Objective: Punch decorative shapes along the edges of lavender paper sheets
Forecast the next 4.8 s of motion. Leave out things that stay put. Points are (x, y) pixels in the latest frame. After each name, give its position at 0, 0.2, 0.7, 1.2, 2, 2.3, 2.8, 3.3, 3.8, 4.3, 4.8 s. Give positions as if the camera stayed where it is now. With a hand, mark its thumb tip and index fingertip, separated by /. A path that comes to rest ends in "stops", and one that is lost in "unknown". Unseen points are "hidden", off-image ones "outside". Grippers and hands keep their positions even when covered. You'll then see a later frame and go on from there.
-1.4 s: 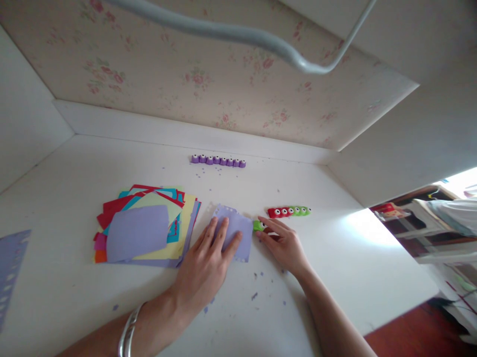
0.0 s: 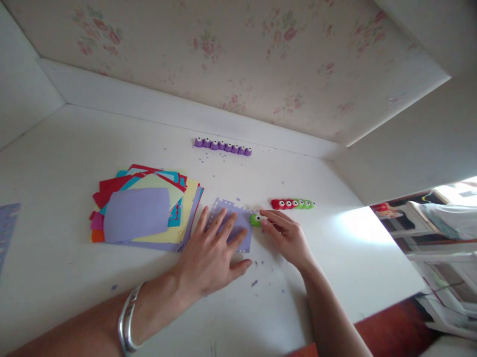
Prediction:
green craft punch: (255, 219) (253, 220) (254, 221) (253, 219) (254, 221) (256, 220) (265, 221) (272, 225) (326, 197) (319, 206) (318, 206)
left hand: (252, 262)/(247, 231) (250, 263)/(247, 235) (251, 266)/(247, 240) (251, 267)/(247, 241) (249, 265)/(248, 241) (248, 262)/(248, 242) (247, 260)/(249, 242) (244, 254)/(244, 237) stops
right hand: (262, 222)/(256, 213) (261, 220)/(255, 218) (259, 219)/(256, 217) (258, 216)/(255, 217) (254, 218)/(257, 221) (257, 215)/(253, 213) (269, 224)/(261, 217) (274, 227)/(266, 221) (327, 200)/(323, 193) (317, 207)/(316, 201) (291, 181)/(285, 174)

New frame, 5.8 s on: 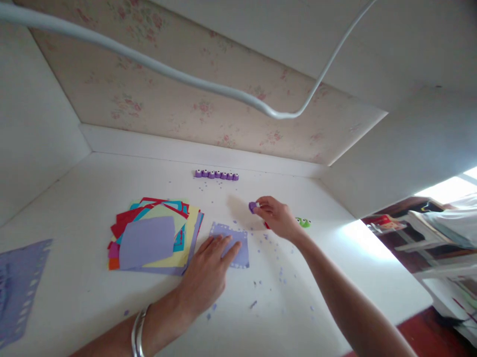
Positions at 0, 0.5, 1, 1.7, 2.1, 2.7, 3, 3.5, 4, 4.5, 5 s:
purple craft punch: (253, 207) (255, 237) (254, 237) (252, 239) (250, 239) (251, 239) (250, 239) (247, 239) (247, 239) (248, 240) (264, 242)
left hand: (219, 262)/(240, 246) (222, 263)/(241, 250) (228, 263)/(243, 251) (231, 264)/(244, 251) (247, 278)/(246, 257) (244, 278)/(243, 262) stops
right hand: (256, 209)/(255, 204) (260, 241)/(256, 233) (259, 242)/(255, 233) (256, 243)/(252, 233) (260, 236)/(255, 233) (256, 237)/(252, 236) (253, 237)/(250, 236) (248, 238)/(249, 237) (247, 240)/(254, 240) (250, 238)/(249, 238) (268, 239)/(263, 240)

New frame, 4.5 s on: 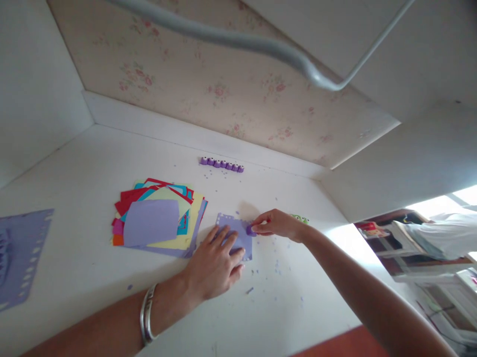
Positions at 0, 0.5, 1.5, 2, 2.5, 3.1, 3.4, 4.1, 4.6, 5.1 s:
small lavender paper sheet with punched edges: (234, 237) (234, 237) (233, 238) (234, 237) (233, 238) (235, 238) (229, 226) (228, 235) (225, 236) (233, 241)
purple craft punch: (251, 231) (266, 235) (269, 209) stops
purple craft punch: (241, 169) (241, 169) (241, 169) (241, 169) (250, 179) (259, 233) (257, 232) (252, 225) stops
left hand: (244, 266)/(245, 251) (244, 267)/(244, 252) (245, 267)/(245, 252) (243, 262)/(245, 247) (242, 259)/(243, 246) (239, 254)/(244, 246) (236, 251)/(242, 245) (234, 235)/(241, 225) (234, 233)/(229, 223) (236, 225)/(236, 223)
right hand: (253, 230)/(252, 230) (269, 233)/(264, 232) (272, 207)/(268, 208) (250, 176)/(245, 164) (250, 181)/(247, 180) (263, 236)/(256, 228) (261, 235)/(254, 228) (257, 228)/(253, 222) (260, 231)/(256, 225) (258, 232)/(254, 223)

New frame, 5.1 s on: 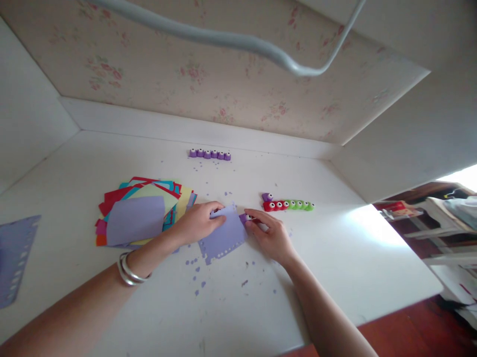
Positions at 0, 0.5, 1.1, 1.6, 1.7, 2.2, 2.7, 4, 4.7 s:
left hand: (224, 217)/(226, 214) (225, 218)/(225, 219) (227, 219)/(223, 223) (227, 216)/(220, 224) (228, 216)/(221, 224) (228, 218)/(227, 214) (232, 247)/(227, 224) stops
right hand: (249, 222)/(244, 212) (247, 221)/(243, 212) (246, 223)/(241, 212) (246, 222)/(241, 213) (246, 223)/(241, 213) (244, 223)/(239, 215) (241, 219)/(238, 219) (237, 221)/(238, 221) (237, 222)/(237, 222)

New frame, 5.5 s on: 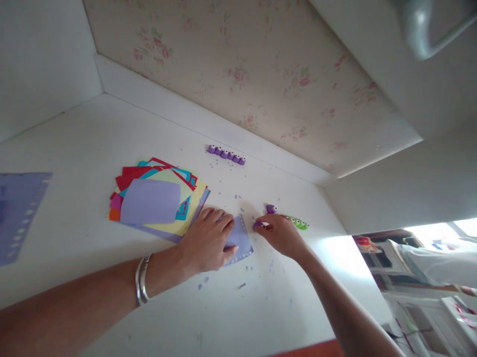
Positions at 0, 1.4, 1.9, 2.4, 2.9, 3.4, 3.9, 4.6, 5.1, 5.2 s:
purple craft punch: (258, 226) hidden hidden (277, 211) stops
purple craft punch: (241, 161) (241, 161) (251, 197) (257, 233) (256, 231) (255, 232) (252, 236) stops
left hand: (238, 247)/(236, 227) (237, 246)/(237, 223) (235, 244)/(239, 226) (234, 238)/(244, 230) (236, 238)/(244, 230) (236, 238)/(244, 230) (237, 242)/(242, 231) (238, 255)/(240, 235) stops
right hand: (257, 226)/(254, 226) (247, 168)/(242, 156) (253, 193)/(250, 188) (261, 238)/(259, 229) (259, 237)/(258, 229) (259, 238)/(257, 230) (256, 240)/(252, 231) (259, 233)/(255, 234) (256, 234)/(255, 238) (255, 234)/(255, 238)

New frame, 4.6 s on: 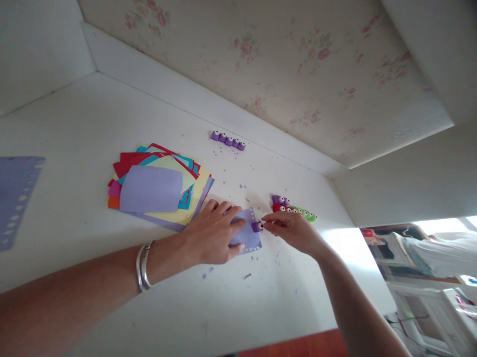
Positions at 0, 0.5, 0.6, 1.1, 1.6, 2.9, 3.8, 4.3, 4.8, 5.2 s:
small lavender paper sheet with punched edges: (239, 232) (239, 233) (239, 233) (239, 233) (239, 233) (243, 229) (241, 228) (241, 228) (237, 224) (236, 220)
purple craft punch: (257, 226) (256, 227) (257, 226) (256, 227) (257, 226) (291, 201) hidden hidden (297, 203) (297, 203)
purple craft punch: (241, 146) (241, 146) (241, 146) (241, 146) (241, 146) (241, 146) (240, 146) (249, 164) (264, 222) (262, 225)
left hand: (244, 246)/(246, 225) (244, 248)/(244, 226) (244, 248)/(244, 226) (244, 248)/(244, 226) (244, 247)/(245, 224) (244, 244)/(247, 222) (243, 242)/(245, 219) (242, 236)/(246, 219) (247, 256)/(252, 246) (242, 251)/(251, 246)
right hand: (265, 224)/(261, 224) (262, 224)/(261, 229) (261, 224)/(261, 229) (258, 225)/(266, 230) (262, 223)/(259, 219) (298, 204)/(288, 198) (249, 153)/(241, 143) (252, 164)/(249, 161) (271, 227)/(268, 218) (269, 230)/(266, 221)

